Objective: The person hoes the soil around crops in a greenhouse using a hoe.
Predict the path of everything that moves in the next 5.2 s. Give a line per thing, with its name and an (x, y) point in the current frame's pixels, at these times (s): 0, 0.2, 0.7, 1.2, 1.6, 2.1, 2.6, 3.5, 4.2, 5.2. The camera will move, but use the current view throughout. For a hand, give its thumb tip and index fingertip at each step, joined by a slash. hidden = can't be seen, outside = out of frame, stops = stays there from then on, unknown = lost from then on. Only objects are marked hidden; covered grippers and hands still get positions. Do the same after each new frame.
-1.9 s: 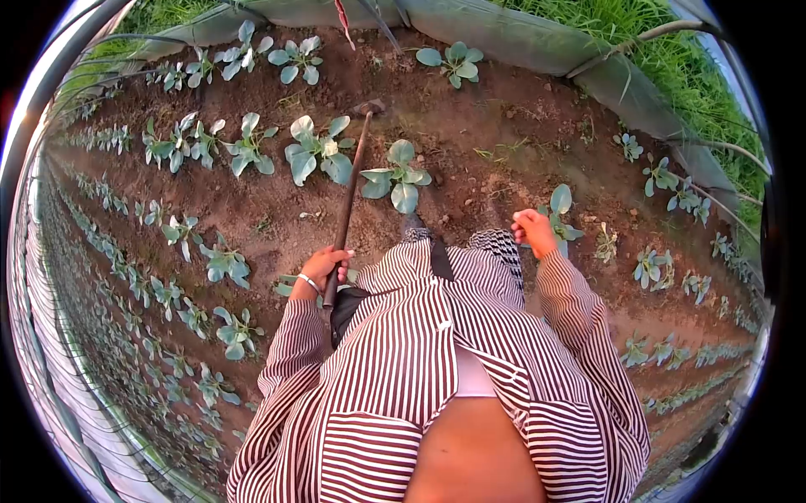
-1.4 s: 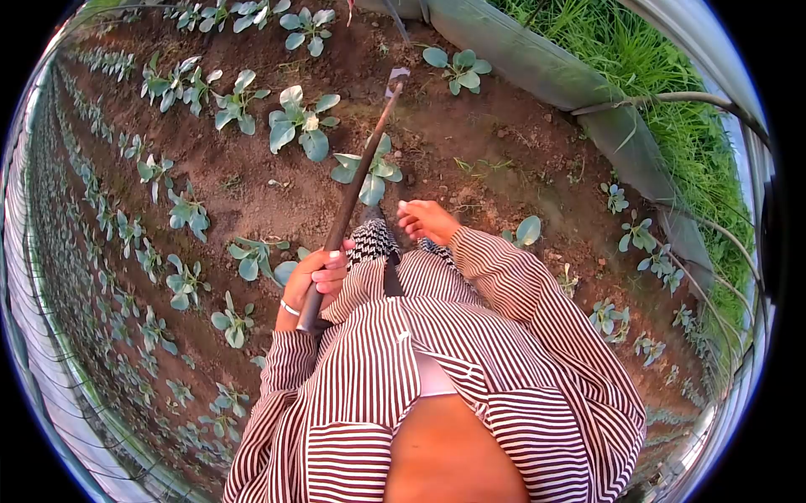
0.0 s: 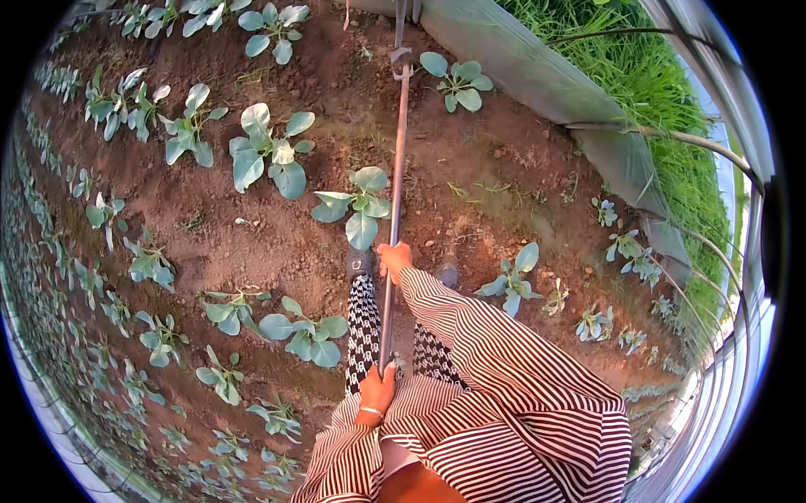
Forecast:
long-handled hoe: (395, 211) (406, 204) (403, 206) (395, 207) (424, 188) (399, 204) (404, 254) (412, 181) (369, 221) (448, 208)
left hand: (393, 365)/(382, 375) (386, 356)/(374, 363) (388, 363)/(376, 371) (385, 358)/(373, 367) (402, 334)/(389, 343) (378, 362)/(369, 372) (324, 431)/(312, 433) (353, 346)/(343, 350) (314, 401)/(306, 401) (347, 327)/(337, 322)
right hand: (379, 248)/(387, 251) (386, 238)/(392, 243) (384, 247)/(389, 254) (377, 246)/(383, 249) (404, 224)/(410, 227) (378, 246)/(382, 252) (357, 312)/(367, 322) (375, 229)/(379, 241) (327, 291)/(335, 297) (421, 205)/(419, 211)

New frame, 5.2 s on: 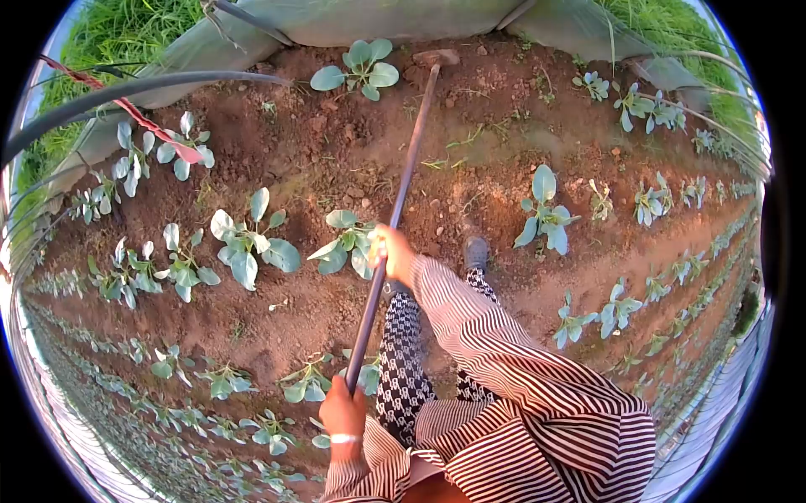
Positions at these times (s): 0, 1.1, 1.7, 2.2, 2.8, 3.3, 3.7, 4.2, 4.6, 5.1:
long-handled hoe: (395, 220) (384, 235) (413, 244) (416, 225) (398, 274) (513, 209) (553, 198) (592, 196) (614, 192) (681, 214)
left hand: (357, 388)/(343, 389) (336, 412)/(326, 413) (405, 418)/(387, 420) (379, 402)/(367, 408) (359, 432)/(347, 432) (405, 386)/(387, 390) (487, 308)/(481, 307) (554, 293)/(537, 292) (604, 271)/(597, 263) (678, 252)/(680, 256)
right hand: (372, 232)/(374, 238) (355, 267)/(365, 274) (390, 276)/(399, 281) (386, 273)/(391, 280) (369, 292)/(377, 299) (480, 250)/(476, 263) (575, 322)/(572, 325) (572, 405)/(573, 408) (661, 313)/(660, 316) (694, 285)/(692, 287)

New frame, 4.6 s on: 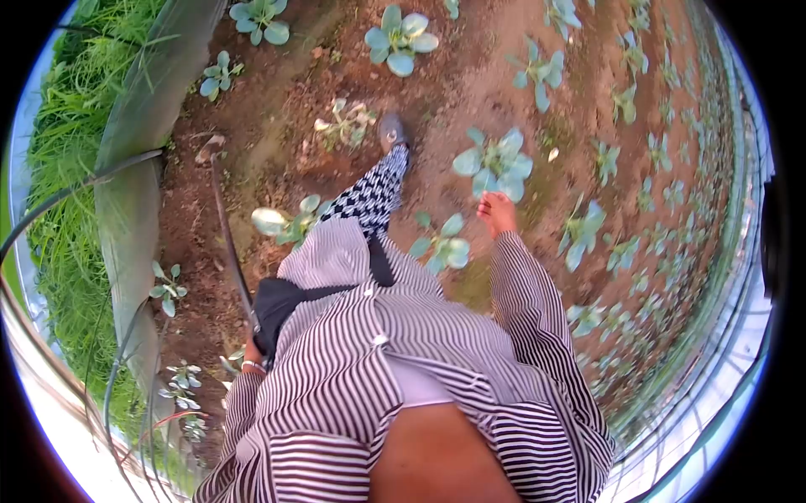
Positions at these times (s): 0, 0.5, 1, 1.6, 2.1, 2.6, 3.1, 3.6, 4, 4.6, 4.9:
long-handled hoe: (230, 249) (248, 186) (380, 14) outside outside outside outside outside (322, 36) (380, 115) (312, 126)
left hand: (260, 341)/(259, 334) (287, 238)/(290, 244) (413, 46)/(423, 42) outside unknown
right hand: (484, 193)/(487, 197) (523, 74)/(521, 82) outside outside outside outside outside outside (293, 35)/(299, 29) (386, 142)/(391, 142) (332, 150)/(341, 146)

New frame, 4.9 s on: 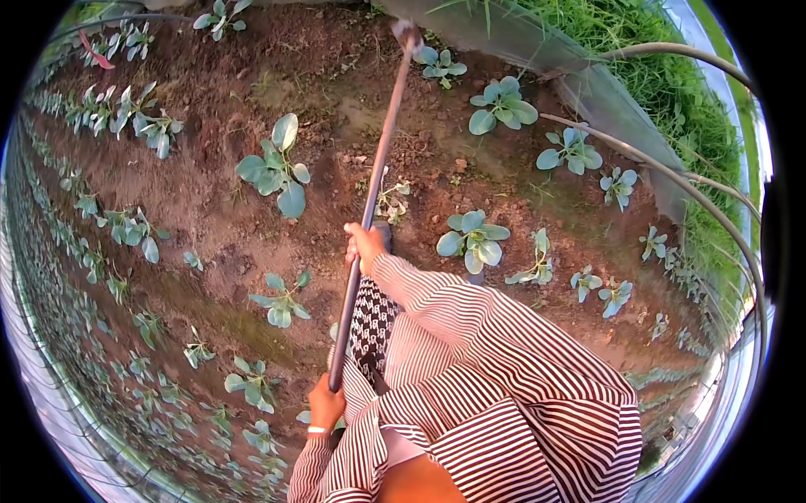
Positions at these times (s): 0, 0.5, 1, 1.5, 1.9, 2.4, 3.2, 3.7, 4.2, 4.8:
long-handled hoe: (371, 204) (388, 189) (382, 154) (377, 184) (392, 182) (377, 163) (406, 206) (437, 208) (447, 177) (444, 187)
left hand: (343, 385)/(334, 380) (385, 344)/(375, 335) (382, 311)/(369, 306) (360, 356)/(350, 349) (386, 331)/(374, 321) (364, 341)/(353, 338) (334, 379)/(326, 380) (376, 357)/(369, 342) (373, 321)/(367, 313) (369, 349)/(363, 340)
right hand: (348, 226)/(354, 234) (377, 210)/(382, 212) (368, 177)/(373, 180) (356, 228)/(361, 229) (375, 194)/(380, 200) (356, 212)/(360, 215) (362, 265)/(366, 271) (409, 232)/(412, 237) (416, 201)/(417, 207) (409, 224)/(409, 231)

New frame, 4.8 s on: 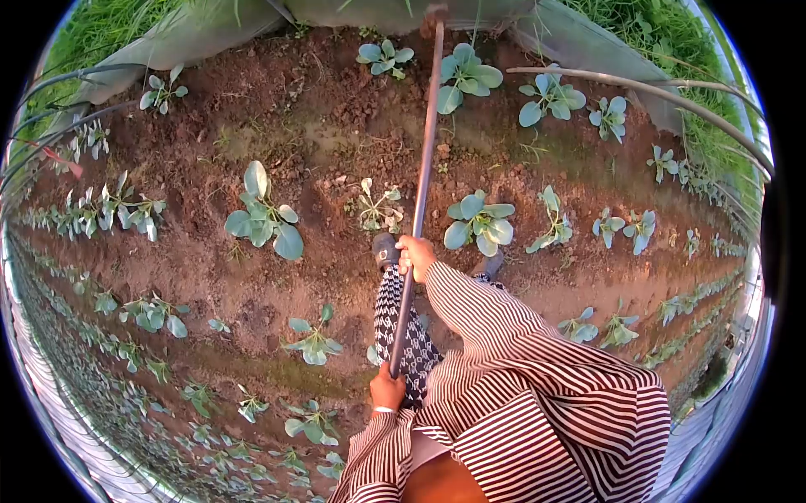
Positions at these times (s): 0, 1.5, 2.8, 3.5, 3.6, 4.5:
long-handled hoe: (423, 189) (470, 257) (504, 214) (498, 210) (493, 216) (482, 239)
left hand: (398, 375)/(390, 368) (397, 405)/(393, 403) (481, 366)/(472, 361) (453, 358)/(446, 354) (429, 371)/(422, 363) (404, 382)/(397, 385)
right hand: (399, 241)/(401, 248) (443, 275)/(450, 280) (485, 231)/(490, 234) (475, 226)/(481, 230) (469, 235)/(476, 241) (455, 239)/(456, 248)

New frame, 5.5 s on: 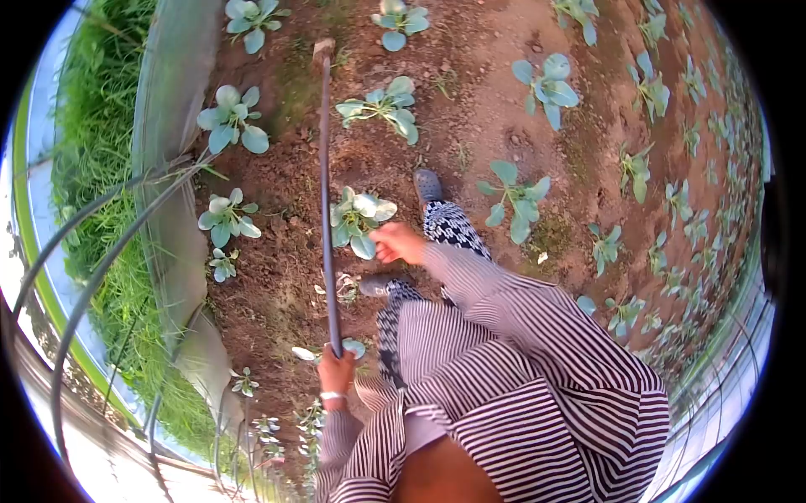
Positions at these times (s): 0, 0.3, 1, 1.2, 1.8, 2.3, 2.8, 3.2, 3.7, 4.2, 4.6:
long-handled hoe: (326, 201) (304, 177) (301, 126) (299, 109) (408, 3) (384, 28) (338, 24) (340, 32) (338, 25) (321, 20) (359, 26)
left hand: (350, 353)/(340, 353) (302, 349)/(296, 353) (297, 337)/(290, 332) (288, 324)/(280, 320) (604, 62)/(606, 69) (606, 47)/(609, 58) outside/(502, 15) (537, 50)/(547, 63) (506, 0)/(515, 18) (521, 33)/(535, 46) (519, 13)/(530, 30)
right hand: (372, 233)/(376, 242) (584, 200)/(584, 205) outside outside outside (414, 44)/(419, 36) (349, 35)/(358, 31) (364, 44)/(370, 38) (353, 38)/(358, 34) (347, 32)/(348, 25) (385, 41)/(385, 35)

